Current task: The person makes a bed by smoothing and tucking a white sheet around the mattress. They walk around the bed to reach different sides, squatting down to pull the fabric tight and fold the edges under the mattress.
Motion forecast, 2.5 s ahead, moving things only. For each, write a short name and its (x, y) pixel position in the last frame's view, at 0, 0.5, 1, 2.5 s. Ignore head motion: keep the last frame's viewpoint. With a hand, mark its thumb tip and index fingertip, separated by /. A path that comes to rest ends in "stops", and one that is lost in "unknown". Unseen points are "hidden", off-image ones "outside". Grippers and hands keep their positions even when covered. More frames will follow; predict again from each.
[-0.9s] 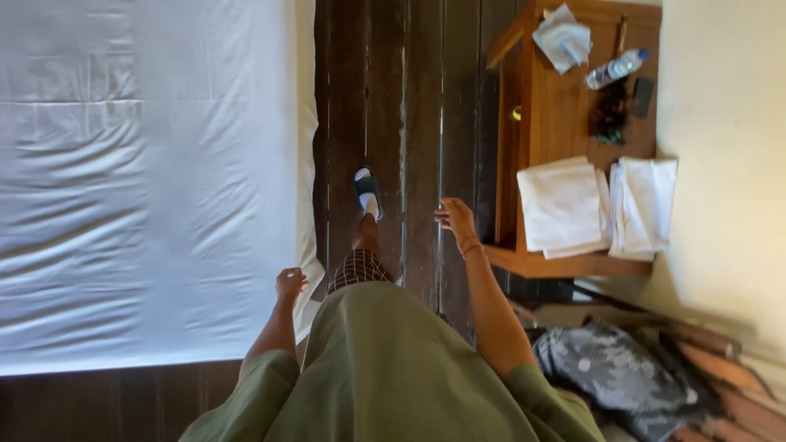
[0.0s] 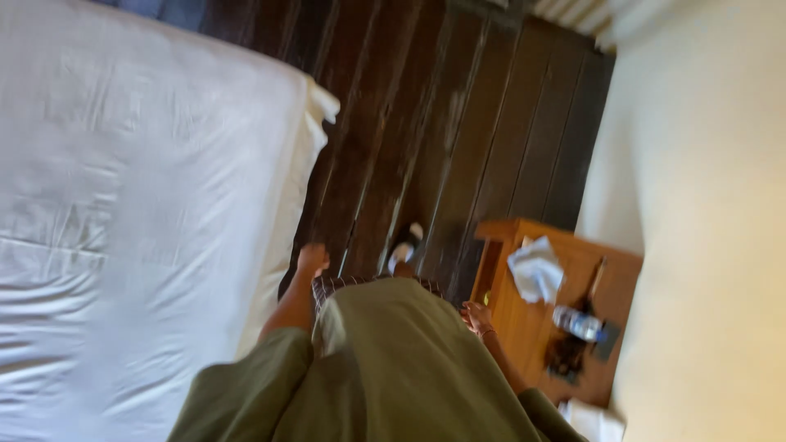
left hand: (326, 243)/(322, 242) (350, 192)/(346, 198) outside/(295, 9) outside
right hand: (464, 295)/(462, 296) (464, 69)/(458, 74) (475, 13)/(473, 19) outside

